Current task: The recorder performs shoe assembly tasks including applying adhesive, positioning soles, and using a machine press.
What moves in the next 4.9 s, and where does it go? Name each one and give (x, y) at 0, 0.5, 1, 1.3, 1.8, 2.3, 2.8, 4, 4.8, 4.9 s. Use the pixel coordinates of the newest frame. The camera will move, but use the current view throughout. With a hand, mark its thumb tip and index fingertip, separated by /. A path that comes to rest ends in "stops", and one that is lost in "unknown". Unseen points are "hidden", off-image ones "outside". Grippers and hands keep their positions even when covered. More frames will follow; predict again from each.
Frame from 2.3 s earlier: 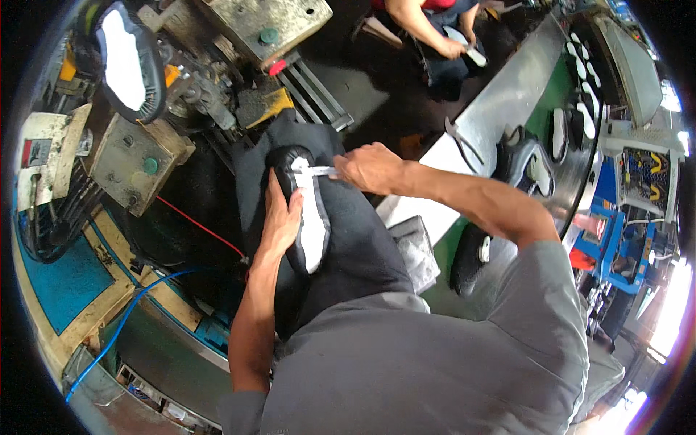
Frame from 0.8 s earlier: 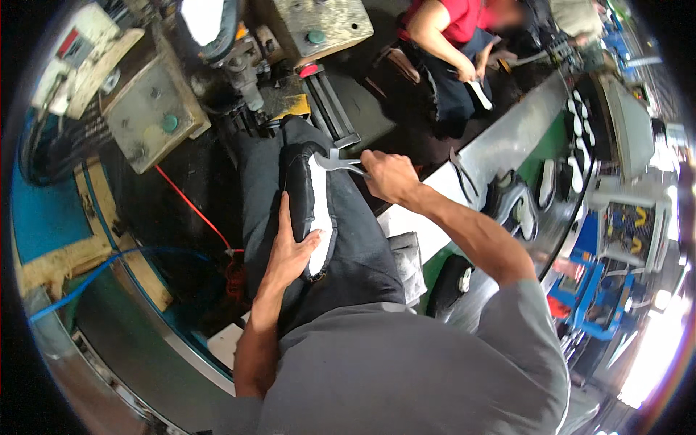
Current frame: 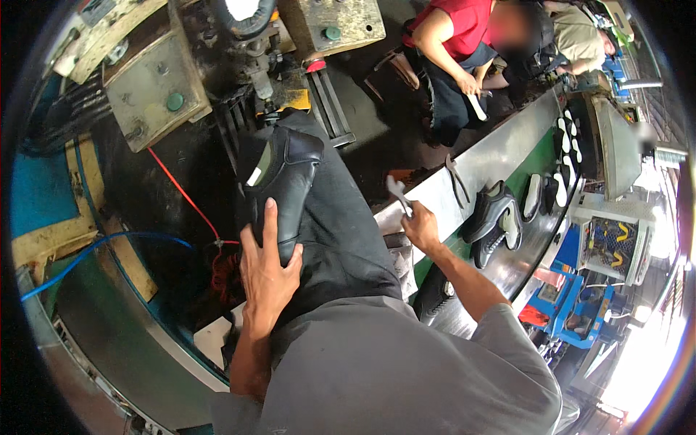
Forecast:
black shoe with white insole: (283, 185) (196, 287) hidden hidden hidden hidden hidden hidden hidden hidden
metal lasting pliers: (400, 196) (434, 219) (431, 223) stops
black shoe with white insole: (434, 294) (434, 294) (434, 294) (434, 294) (441, 274) (385, 187) (355, 216) stops
left hand: (295, 250)/(269, 200) (202, 301)/(175, 291) (122, 241)/(119, 230) (241, 184)/(239, 169) (398, 235)/(400, 206) (374, 196)/(372, 178) (341, 209)/(327, 197) (334, 211)/(325, 180) (331, 165)/(333, 151) (332, 166)/(334, 151)
right hand: (404, 218)/(409, 209) (429, 220)/(435, 210) (448, 243)/(462, 233) (421, 317)/(435, 316) (442, 280)/(431, 271) (386, 202)/(389, 188) (377, 216)/(373, 209) (374, 240)/(370, 211) (336, 201)/(349, 162) (335, 202)/(352, 160)

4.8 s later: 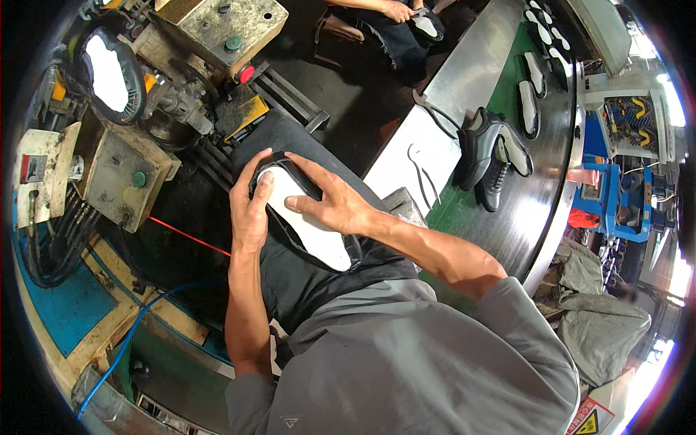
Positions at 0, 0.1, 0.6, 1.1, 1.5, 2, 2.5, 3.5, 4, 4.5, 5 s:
black shoe with white insole: (110, 76) (110, 76) (110, 76) (110, 76) (110, 76) (110, 76) (110, 76) (148, 237) (203, 251) (188, 201) (167, 169)
black shoe with white insole: (308, 215) (308, 215) (308, 217) (325, 211) (329, 212) (321, 185) (311, 194) (87, 55) (81, 65) hidden hidden
left hand: (269, 172)/(272, 155) (270, 172)/(272, 155) (272, 186)/(274, 159) (275, 172)/(283, 149) (299, 174)/(290, 159) (322, 224)/(315, 189) (260, 165)/(261, 163) (141, 270)/(167, 227) (196, 272)/(201, 245) (179, 223)/(192, 199) (180, 204)/(154, 180)
right hand: (287, 203)/(292, 157) (288, 204)/(292, 154) (298, 193)/(283, 143) (302, 184)/(292, 144) (308, 179)/(307, 144) (353, 253)/(329, 213) (351, 253)/(320, 230) (133, 103)/(108, 73) (126, 126)/(101, 90) (89, 89)/(80, 61) (79, 93)/(70, 61)

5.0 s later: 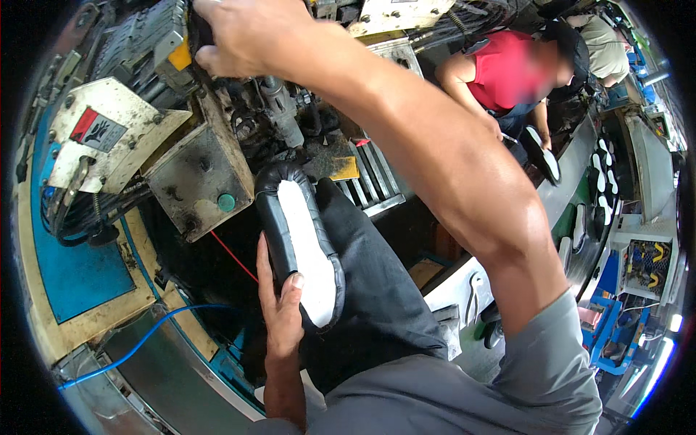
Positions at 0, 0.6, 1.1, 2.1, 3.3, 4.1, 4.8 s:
black shoe with white insole: (302, 248) (318, 336) (140, 347) hidden hidden hidden hidden
black shoe with white insole: hidden hidden hidden (513, 295) (422, 338) (423, 330) (424, 309)
left hand: (299, 282)/(265, 235) (319, 356)/(287, 312) (168, 354)/(155, 346) (361, 286)/(360, 270) (376, 284)/(379, 267) (392, 273)/(395, 264) (377, 255)/(375, 244)
right hand: (208, 79)/(210, 18) (301, 271)/(296, 245) (405, 279)/(396, 266) (479, 303)/(484, 306) (404, 347)/(415, 301) (396, 351)/(412, 318) (412, 343)/(404, 321)

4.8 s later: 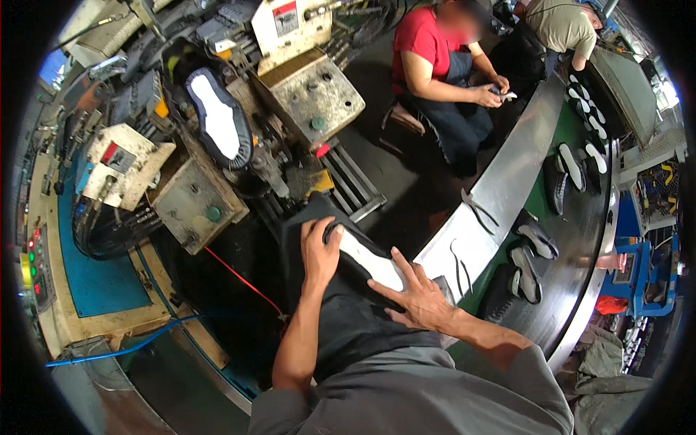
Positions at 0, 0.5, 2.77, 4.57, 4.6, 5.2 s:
metal lasting pliers: (459, 263) (459, 263) (459, 263) (459, 263) (454, 263) (391, 287)
black shoe with white insole: (217, 115) (217, 115) (231, 220) (376, 280) (377, 279) (369, 280)
black shoe with white insole: (368, 259) (349, 258) (169, 71) (191, 84) stops
left hand: (332, 231)/(330, 222) (310, 229)/(311, 226) (242, 270)/(240, 236) (339, 268)/(341, 255) (339, 268)/(341, 254) (343, 286)/(341, 253)
right hand: (388, 311)/(367, 285) (381, 308)/(361, 286) (174, 113)/(167, 85) (443, 267)/(458, 254) (445, 268)/(458, 255) (376, 298)/(378, 310)

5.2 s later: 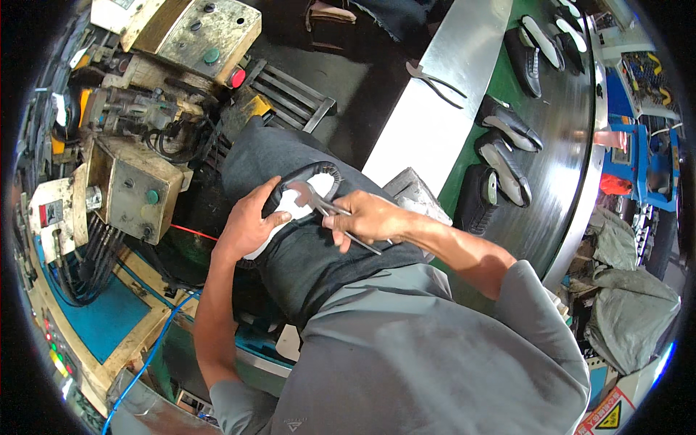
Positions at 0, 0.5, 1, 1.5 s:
metal lasting pliers: (325, 208) (306, 202) (319, 204) (343, 192)
left hand: (288, 217)/(277, 179) (289, 212)/(273, 177) (292, 208)/(277, 174) (297, 192)/(289, 178)
right hand: (324, 221)/(334, 234) (315, 225)/(326, 235) (323, 219)/(334, 231) (349, 207)/(357, 202)

